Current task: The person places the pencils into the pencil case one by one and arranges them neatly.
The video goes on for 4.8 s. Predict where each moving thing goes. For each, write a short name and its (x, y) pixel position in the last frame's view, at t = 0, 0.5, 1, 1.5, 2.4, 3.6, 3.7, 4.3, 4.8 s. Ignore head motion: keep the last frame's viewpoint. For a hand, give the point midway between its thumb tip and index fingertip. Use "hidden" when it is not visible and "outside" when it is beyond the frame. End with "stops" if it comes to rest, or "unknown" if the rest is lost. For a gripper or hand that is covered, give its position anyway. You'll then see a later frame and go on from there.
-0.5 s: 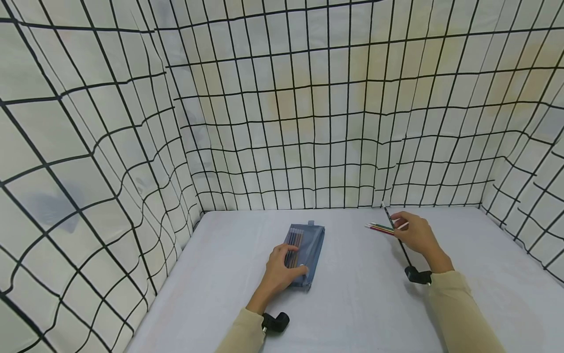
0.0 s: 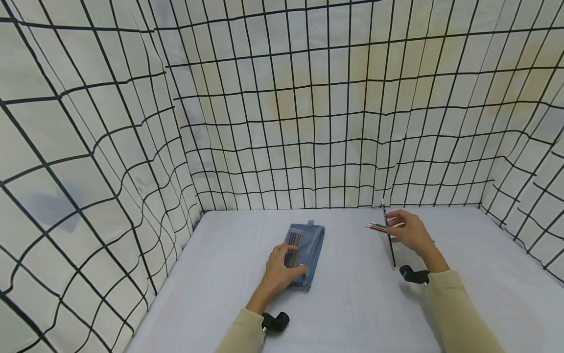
black pencil: (389, 234) (381, 237) (372, 239) (358, 248) (331, 262) (314, 258) (313, 258) hidden hidden
right hand: (374, 222) (368, 224) (360, 227) (346, 234) (319, 251) (305, 243) (305, 243) (306, 243) (328, 230)

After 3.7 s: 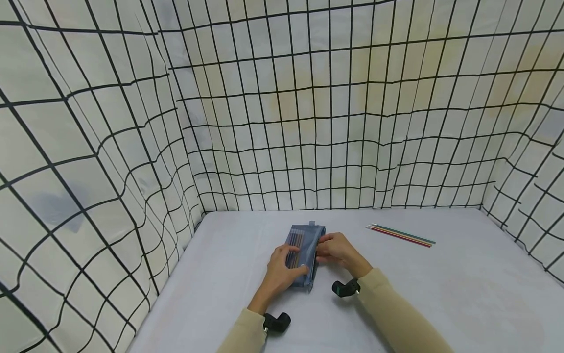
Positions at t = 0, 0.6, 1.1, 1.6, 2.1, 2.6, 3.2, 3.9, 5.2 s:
right hand: (306, 244) (308, 244) (329, 231) (362, 218) (373, 223) (379, 228) (381, 233) (385, 237) (382, 226)

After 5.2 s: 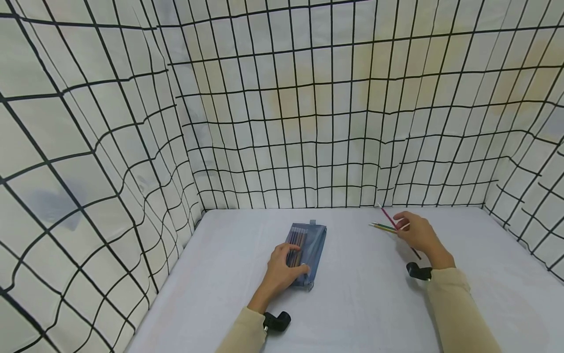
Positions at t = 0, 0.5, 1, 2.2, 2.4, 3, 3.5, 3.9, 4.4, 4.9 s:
red pencil: (401, 234) (400, 231) (394, 231) (366, 241) (359, 244) (341, 254) (331, 262) (323, 262) (317, 261) (314, 262)
right hand: (384, 225) (383, 220) (380, 221) (355, 230) (348, 233) (330, 242) (319, 250) (312, 249) (307, 245) (306, 245)

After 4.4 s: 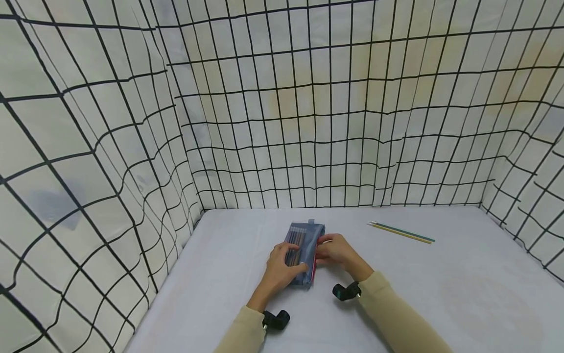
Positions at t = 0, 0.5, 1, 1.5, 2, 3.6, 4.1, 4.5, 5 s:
right hand: (306, 245) (305, 244) (307, 244) (327, 232) (351, 223) (381, 227) (383, 230) (381, 231) (382, 224)

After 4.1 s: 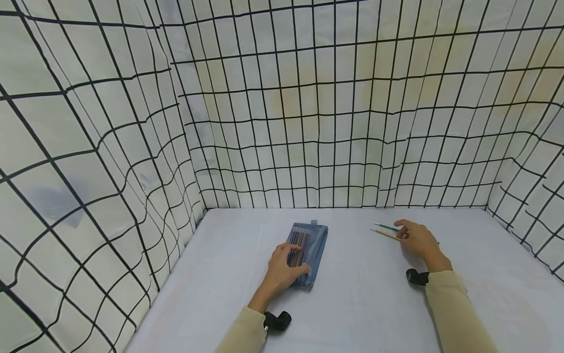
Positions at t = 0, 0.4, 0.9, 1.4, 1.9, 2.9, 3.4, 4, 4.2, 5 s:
yellow pencil: (399, 239) (400, 240) (402, 233) (403, 233) (398, 232) (381, 239) (367, 244) (351, 250) (348, 251) (334, 262)
right hand: (386, 232) (384, 233) (386, 226) (385, 222) (382, 219) (368, 225) (355, 230) (339, 236) (335, 238) (320, 249)

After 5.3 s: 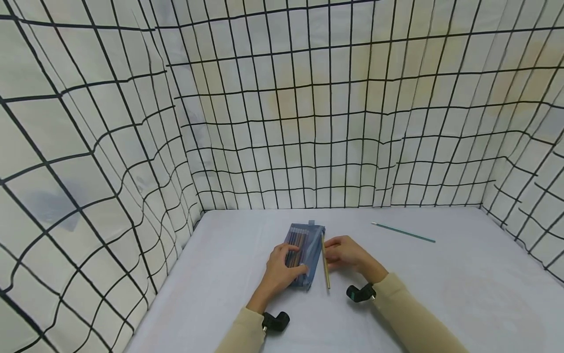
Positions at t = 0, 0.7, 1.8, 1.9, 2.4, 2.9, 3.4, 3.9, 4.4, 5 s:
yellow pencil: (325, 262) (315, 260) (305, 258) stops
right hand: (313, 249) (305, 244) (308, 243) (311, 242) (336, 232) (367, 226) (379, 226) (386, 229) (387, 233) (386, 236)

